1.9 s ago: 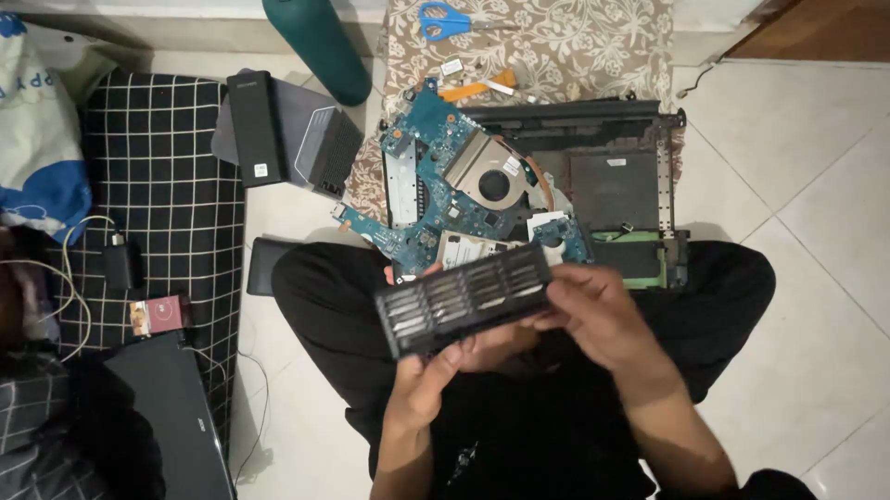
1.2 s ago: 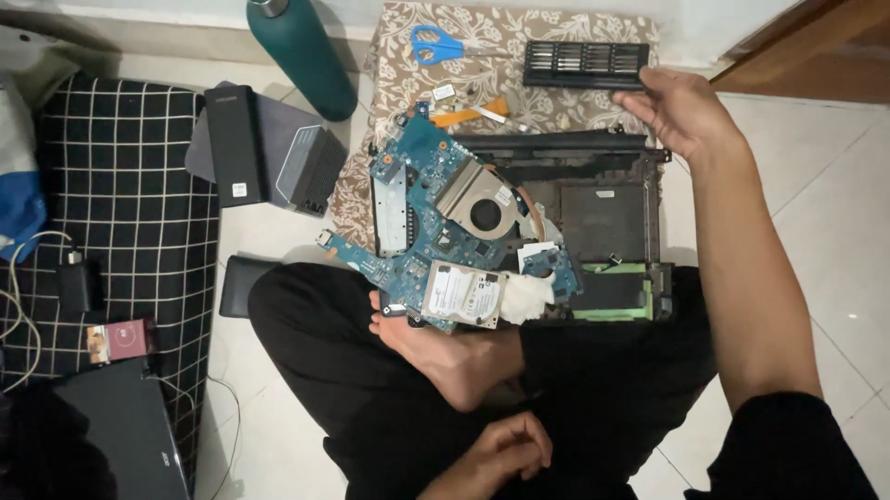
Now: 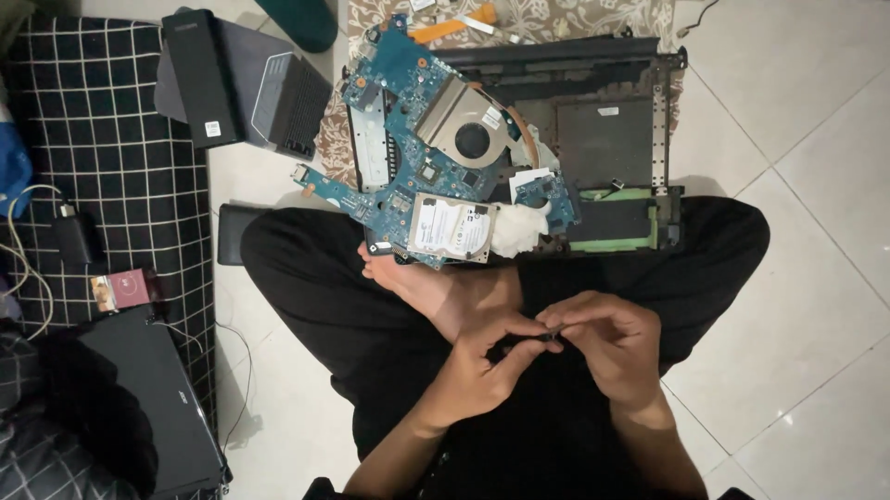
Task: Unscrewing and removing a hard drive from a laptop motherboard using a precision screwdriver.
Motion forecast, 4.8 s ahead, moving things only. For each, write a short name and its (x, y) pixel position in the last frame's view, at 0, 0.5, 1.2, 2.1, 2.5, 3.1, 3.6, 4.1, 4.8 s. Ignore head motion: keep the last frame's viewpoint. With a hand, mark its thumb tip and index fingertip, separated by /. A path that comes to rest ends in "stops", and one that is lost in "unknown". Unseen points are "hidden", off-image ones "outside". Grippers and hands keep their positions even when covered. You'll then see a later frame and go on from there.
black precision screwdriver: (535, 339) (544, 331) (572, 310) (507, 256) (532, 250) (545, 345) (511, 349) (512, 344) (519, 350)
hard drive with white label: (452, 228) (452, 228) (452, 228) (460, 223) (472, 234) (417, 277) (414, 313) (422, 311) (416, 328)
left hand: (545, 342)/(551, 333) (530, 333)/(541, 327) (480, 252)/(409, 204) (471, 235)/(415, 200) (482, 244)/(450, 204) (388, 278)/(360, 238) (404, 316)/(397, 293) (412, 319)/(407, 297) (422, 328)/(424, 308)
right hand: (566, 330)/(562, 321) (541, 341)/(534, 316) (583, 318)/(577, 302) (524, 267)/(509, 271) (563, 267)/(545, 270) (560, 362)/(540, 328) (522, 363)/(511, 333) (523, 360)/(514, 331) (526, 369)/(517, 335)

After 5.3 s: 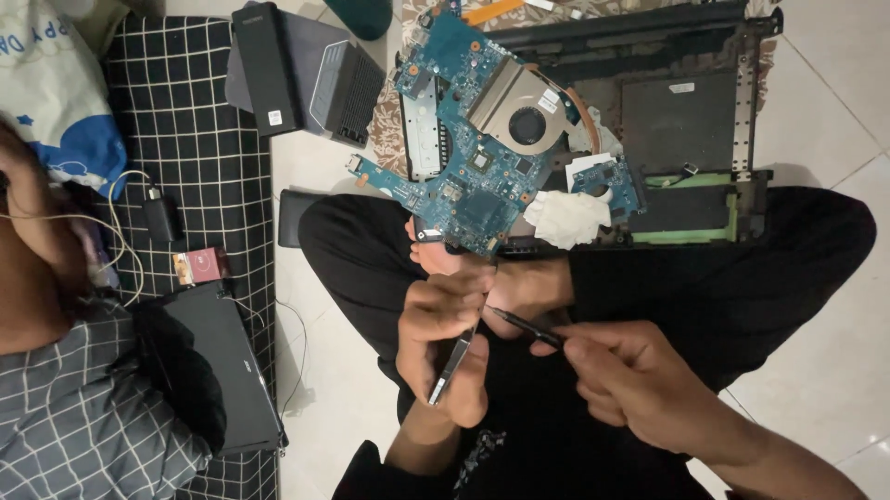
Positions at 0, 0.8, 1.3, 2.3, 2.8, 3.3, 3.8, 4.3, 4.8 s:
black precision screwdriver: (551, 337) (570, 334) (576, 345) (578, 355) (574, 350) (573, 352) (577, 350) (595, 334) (502, 286)
hard drive with white label: (460, 344) (470, 332) (470, 340) (473, 348) (477, 349) (474, 347) (479, 348) (490, 324) (497, 317)
left hand: (472, 339)/(471, 323) (475, 334)/(476, 311) (476, 341)/(475, 323) (482, 350)/(475, 335) (487, 351)/(482, 336) (483, 348)/(479, 334) (484, 352)/(483, 335) (478, 321)/(474, 292) (488, 307)/(499, 265)
right hand: (576, 346)/(531, 349) (580, 348)/(574, 348) (570, 359)/(567, 341) (558, 376)/(573, 346) (583, 359)/(569, 362) (562, 367)/(569, 348) (575, 365)/(561, 347) (588, 342)/(578, 333) (639, 293)/(621, 273)

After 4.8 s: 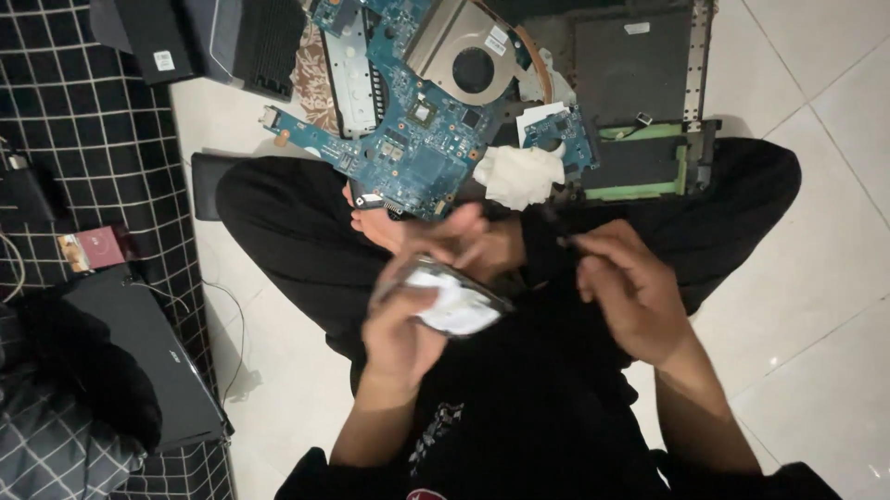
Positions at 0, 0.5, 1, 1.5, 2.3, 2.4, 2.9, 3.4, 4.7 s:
black precision screwdriver: (452, 264) (429, 275) (437, 288) (437, 289) (398, 313) (397, 318) (391, 331) (390, 328) (393, 282)
hard drive with white label: (448, 299) (422, 309) (429, 321) (427, 321) (395, 347) (394, 351) (389, 364) (390, 362) (389, 321)
left hand: (437, 288)/(447, 240) (408, 301)/(415, 270) (417, 315)/(421, 284) (418, 320)/(422, 288) (378, 344)/(382, 310) (378, 348)/(379, 315) (371, 361)/(372, 326) (372, 360)/(373, 326) (366, 323)/(374, 289)
right hand: (594, 259)/(575, 240) (509, 285)/(505, 279) (504, 301)/(531, 265) (511, 292)/(526, 260) (503, 248)/(501, 253) (500, 250)/(503, 255) (515, 254)/(522, 247) (553, 248)/(549, 246) (514, 257)/(524, 248)

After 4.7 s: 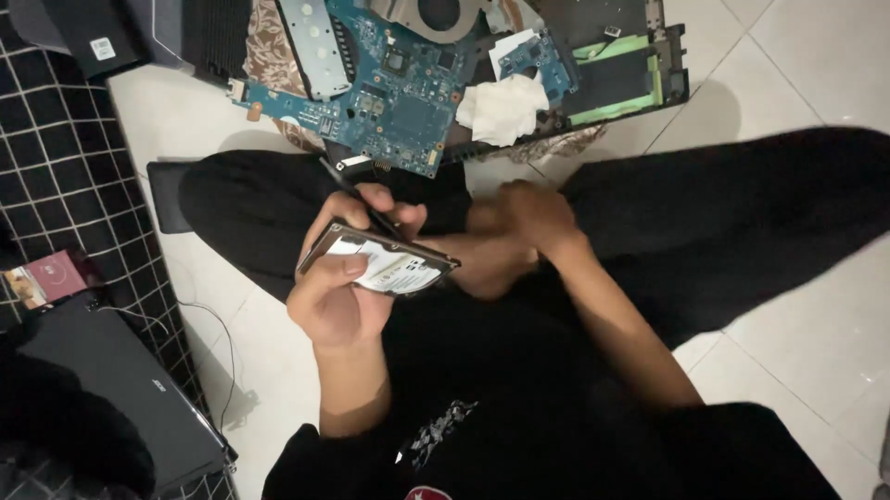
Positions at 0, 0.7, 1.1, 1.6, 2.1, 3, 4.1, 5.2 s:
black precision screwdriver: (380, 219) (407, 186) (396, 194) (397, 180) (365, 155) hidden (586, 243) (546, 277)
hard drive with white label: (382, 262) (415, 224) (401, 231) (392, 218) (358, 187) (435, 201) (489, 225) (476, 209)
left hand: (358, 268)/(360, 230) (391, 227)/(385, 192) (377, 231)/(378, 205) (379, 207)/(392, 196) (343, 178)/(358, 174) (434, 192)/(447, 168) (460, 207)/(486, 176) (427, 190)/(475, 154)
right hand: (496, 215)/(503, 206) (476, 181)/(482, 187) (505, 212)/(495, 212) outside outside (504, 200)/(489, 189) (596, 268)/(582, 234) (559, 290)/(537, 263)

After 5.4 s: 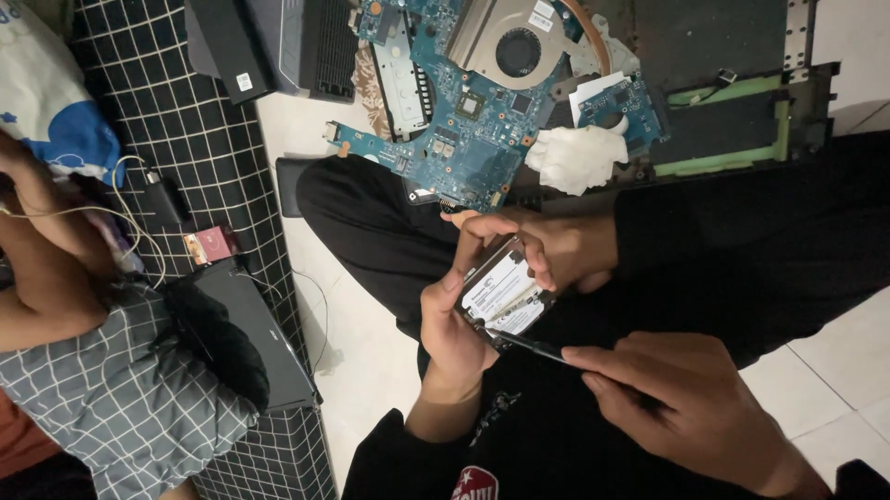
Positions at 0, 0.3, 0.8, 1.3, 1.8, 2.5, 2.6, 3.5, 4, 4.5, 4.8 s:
black precision screwdriver: (573, 361) (572, 366) (574, 365) (578, 368) (567, 379) (569, 384) (570, 377) (616, 253) (567, 150) (555, 195) (582, 212)
hard drive with white label: (503, 293) (503, 294) (502, 297) (495, 301) (497, 316) (510, 327) (511, 317) (588, 213) (548, 144) (449, 164) (461, 185)
left hand: (457, 277)/(512, 235) (457, 282)/(513, 237) (444, 268)/(514, 241) (440, 306)/(496, 257) (447, 335)/(489, 275) (434, 340)/(482, 280) (441, 330)/(484, 268) (505, 149)/(587, 141) (474, 82)/(555, 22) (400, 163)/(475, 88) (413, 176)/(478, 109)
right hand: (584, 372)/(561, 349) (587, 380)/(562, 355) (589, 380)/(563, 355) (591, 387)/(548, 360) (577, 393)/(525, 383) (573, 435)/(592, 373) (580, 416)/(617, 405) (692, 294)/(671, 300) (577, 208)/(551, 170) (584, 237)/(564, 187) (588, 256)/(590, 203)

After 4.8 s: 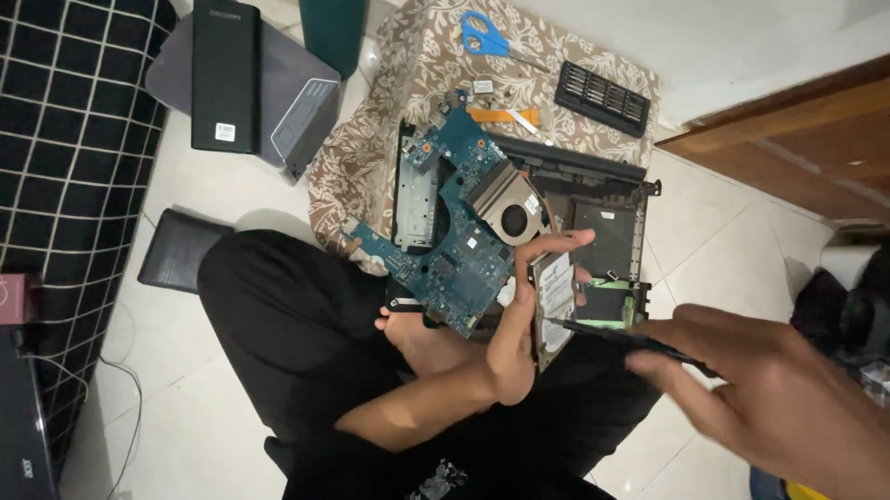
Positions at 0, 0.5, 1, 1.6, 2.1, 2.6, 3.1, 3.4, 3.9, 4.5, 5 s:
black precision screwdriver: (629, 342) (634, 342) (628, 339) (629, 342) (630, 342) (634, 345) (636, 347) (640, 350) (638, 342) (609, 335) (614, 337)
left hand: (521, 289)/(566, 255) (540, 298)/(576, 260) (540, 297)/(581, 258) (542, 301)/(582, 261) (542, 298)/(585, 259) (549, 303)/(594, 263) (551, 305)/(595, 265) (551, 304)/(594, 265) (554, 302)/(594, 262) (547, 296)/(588, 256) (545, 294)/(589, 256)
right hand: (640, 373)/(629, 336) (649, 368)/(646, 351) (648, 365)/(642, 350) (639, 381)/(637, 342) (634, 375)/(642, 337) (638, 380)/(646, 341) (652, 370)/(649, 344) (639, 375)/(637, 357) (636, 371)/(637, 333) (638, 369)/(607, 331) (631, 369)/(599, 331)

